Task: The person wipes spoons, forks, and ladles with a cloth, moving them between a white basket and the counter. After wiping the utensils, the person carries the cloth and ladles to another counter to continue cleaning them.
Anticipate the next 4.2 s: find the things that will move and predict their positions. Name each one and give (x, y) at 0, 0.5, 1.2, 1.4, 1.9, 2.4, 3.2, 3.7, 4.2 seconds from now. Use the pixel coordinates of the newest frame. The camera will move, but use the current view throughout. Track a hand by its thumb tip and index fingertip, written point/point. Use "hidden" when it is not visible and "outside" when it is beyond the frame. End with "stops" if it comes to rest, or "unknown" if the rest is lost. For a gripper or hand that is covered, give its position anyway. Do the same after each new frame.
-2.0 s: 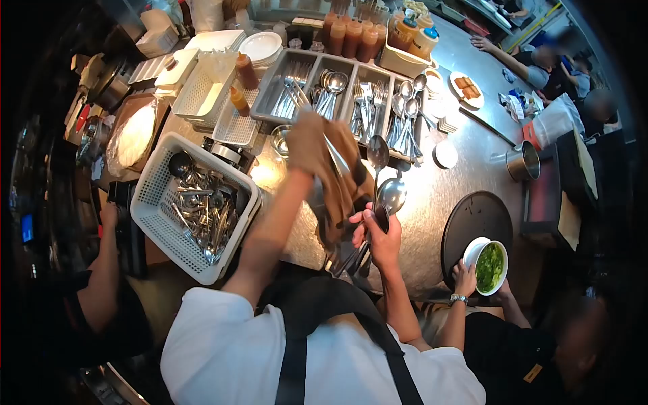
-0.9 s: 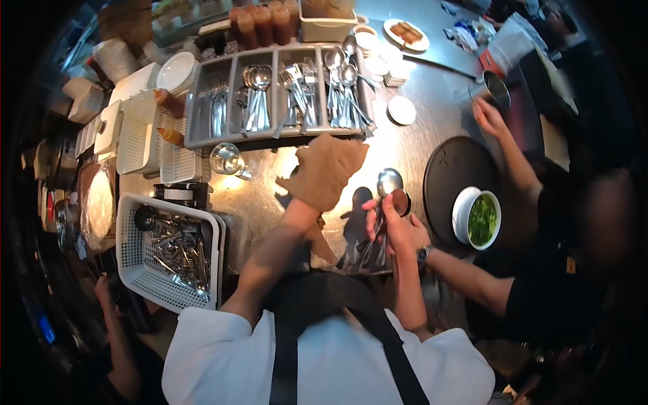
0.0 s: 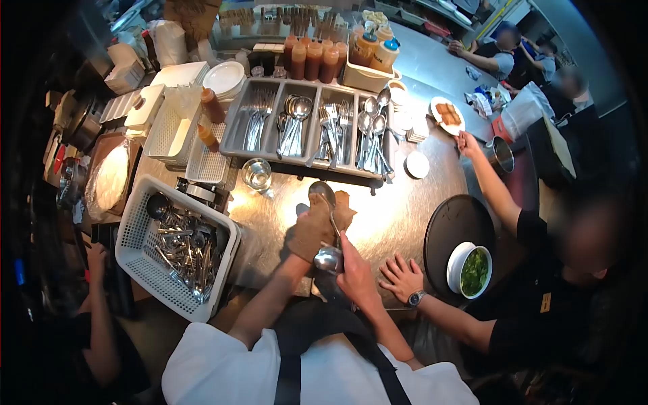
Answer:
brown cloth: (322, 223) (312, 223) (329, 239) (334, 239) (308, 234) (332, 228) (325, 250) (325, 251) (325, 260)
small bunch of spoons and forks: (336, 258) (376, 253) (345, 276) (358, 260) (364, 258) (350, 255) (353, 269) (334, 255) (356, 275)
left hand: (330, 213)/(316, 191) (324, 214)/(328, 204) (346, 220)/(353, 218) (331, 216)/(350, 215) (300, 231)/(321, 235) (339, 236)/(346, 239) (343, 284)/(336, 292) (324, 282)/(335, 280) (333, 250)/(335, 257)
right hand: (347, 267)/(343, 234) (372, 233)/(365, 244) (343, 275)/(341, 261) (359, 264)/(348, 261) (360, 281)/(362, 256) (347, 276)/(340, 271) (352, 274)/(346, 271) (336, 255)/(330, 258) (358, 284)/(354, 284)

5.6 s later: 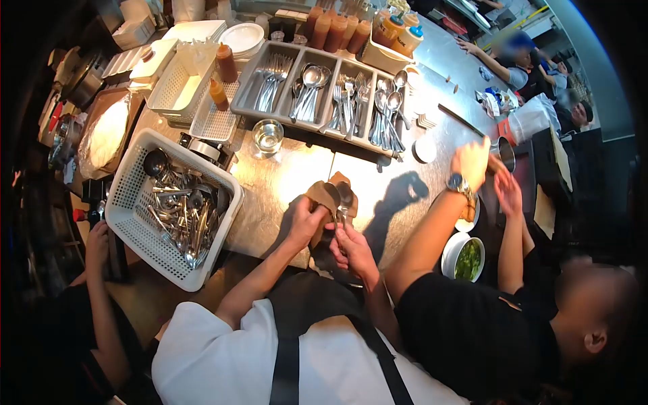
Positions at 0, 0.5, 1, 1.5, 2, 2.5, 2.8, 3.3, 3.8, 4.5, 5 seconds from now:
brown cloth: (326, 211) (331, 214) (328, 205) (317, 203) (318, 193) stops
large white perforated basket: (173, 208) (173, 208) (173, 208) (173, 208) (161, 204) (179, 213) (203, 223) (197, 231) stops
small bunch of spoons and forks: (341, 213) (377, 163) hidden hidden hidden hidden hidden hidden hidden hidden hidden
large bunch of spoons and forks: hidden hidden hidden hidden hidden hidden hidden hidden hidden (234, 236) (249, 211)
left hand: (323, 204)/(326, 204) (330, 201)/(319, 201) (314, 248)/(315, 237) (184, 260)/(183, 256) (307, 82)/(305, 67) (243, 230)/(234, 233) (252, 237)/(246, 234) (237, 262)/(231, 249) (220, 224)/(213, 214) (230, 261)/(230, 259) (226, 200)/(216, 190)
right hand: (339, 230)/(328, 230) (378, 175)/(369, 178) (327, 249)/(331, 225) (318, 201)/(327, 186) (252, 202)/(252, 194) (423, 129)/(425, 131) (427, 135)/(427, 129) (363, 170)/(372, 165) (260, 245)/(256, 239) (221, 232)/(217, 243) (235, 206)/(228, 195)

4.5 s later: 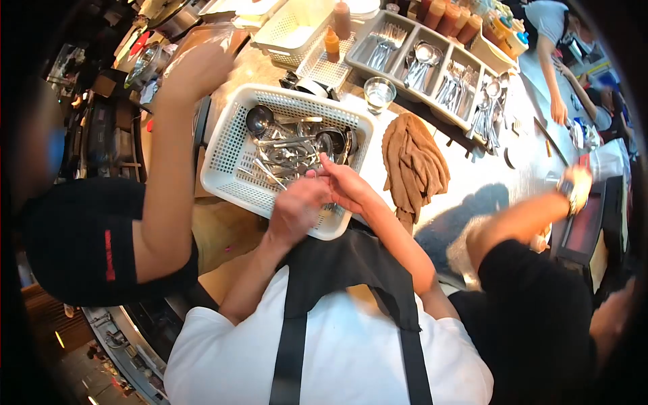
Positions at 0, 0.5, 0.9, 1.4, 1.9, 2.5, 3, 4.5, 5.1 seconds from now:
large bunch of spoons and forks: (329, 172) (351, 153) (339, 162) (342, 160) (345, 156) (315, 187) (311, 192) (336, 163) (349, 162)
left hand: (322, 192)/(324, 190) (324, 140)/(317, 128) (302, 137)/(297, 135) (263, 140)/(267, 130) (267, 174)/(262, 164) (254, 181)/(247, 175) (287, 175)/(287, 166) (296, 172)/(291, 170) (284, 216)/(273, 215)
right hand: (318, 163)/(308, 176) (339, 143)/(333, 132) (327, 150)/(321, 140) (329, 148)/(329, 132) (330, 149)/(324, 135) (303, 182)/(287, 162) (308, 196)/(300, 184) (333, 141)/(314, 142) (359, 127)/(348, 125)

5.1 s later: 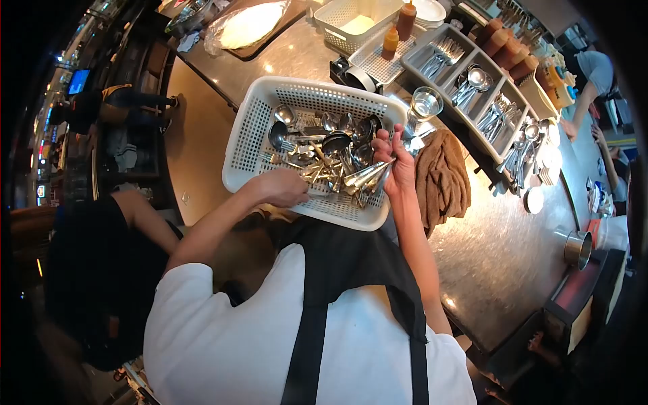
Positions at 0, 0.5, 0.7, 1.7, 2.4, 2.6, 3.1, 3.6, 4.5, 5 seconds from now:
large bunch of spoons and forks: (385, 164) (379, 159) (375, 160) (385, 163) (384, 168) (390, 167) (393, 166) (384, 178) (385, 165) (393, 164)
left hand: (303, 200)/(292, 197) (353, 157)/(345, 157) (305, 150)/(287, 157) (290, 138)/(284, 144) (307, 123)/(301, 133) (307, 121)/(300, 125) (298, 107)/(281, 110) (336, 85)/(317, 94) (357, 133)/(350, 134) (321, 92)/(318, 89)
right hand: (404, 133)/(393, 127) (383, 135)/(372, 131) (376, 138)/(368, 135) (410, 133)/(397, 146) (403, 135)/(392, 152) (410, 140)/(399, 157) (414, 141)/(397, 139) (398, 148)/(392, 150) (393, 146)/(386, 157) (384, 152)/(386, 146)

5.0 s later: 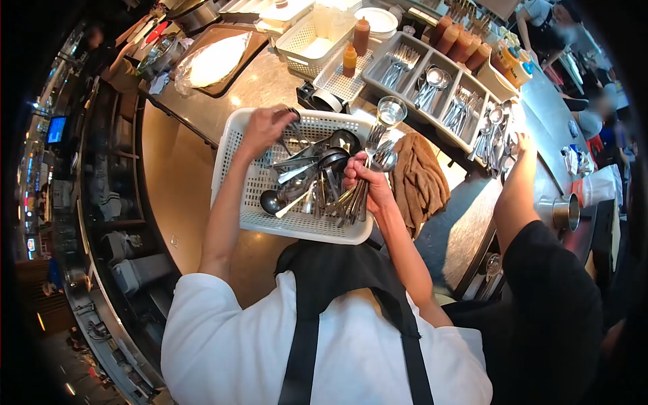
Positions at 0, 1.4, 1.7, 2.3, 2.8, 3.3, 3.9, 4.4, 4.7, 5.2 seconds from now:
large bunch of spoons and forks: (369, 172) (369, 177) (364, 175) (365, 173) (362, 172) (362, 175) (357, 182) (359, 178) stops
left hand: (294, 117)/(290, 116) (298, 135)/(297, 136) (303, 147)/(296, 147) (323, 156)/(317, 154) (323, 153)/(316, 152) (283, 123)/(279, 125) (349, 139)/(347, 138) (279, 172)/(289, 162) (283, 176)/(298, 170) (287, 182)/(303, 169)
right hand: (359, 163)/(359, 158) (357, 177)/(367, 175) (350, 172)/(361, 172) (350, 170)/(359, 169) (354, 163)/(361, 180) (359, 166)/(359, 168) (351, 174)/(347, 171) (350, 171)/(349, 167) stops

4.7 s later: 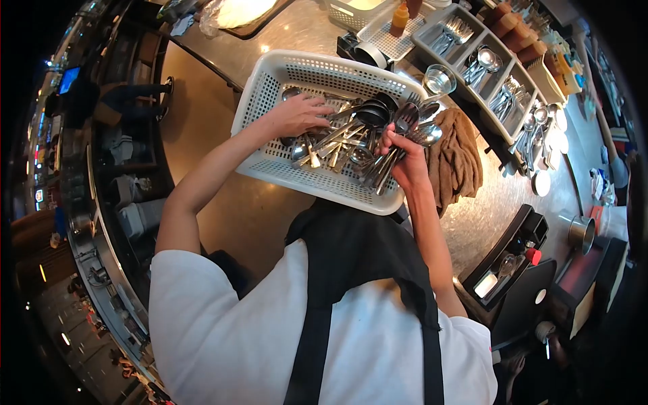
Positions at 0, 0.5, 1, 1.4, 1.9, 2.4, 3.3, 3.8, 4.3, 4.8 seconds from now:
left hand: (311, 128)/(329, 123) (315, 135)/(335, 123) (323, 122)/(321, 118) (271, 111)/(268, 111) (344, 133)/(337, 133) (370, 125)/(372, 112) (341, 142)/(334, 134) (348, 142)/(345, 129) (346, 133)/(346, 130) (355, 141)/(356, 135)
right hand: (392, 133)/(390, 128) (394, 131)/(392, 127) (398, 129)/(395, 125) (400, 129)/(397, 129) (407, 122)/(381, 118) (400, 139)/(390, 122) (415, 134)/(419, 143) (413, 130)/(415, 140) (411, 129)/(414, 141) (404, 132)/(409, 147)

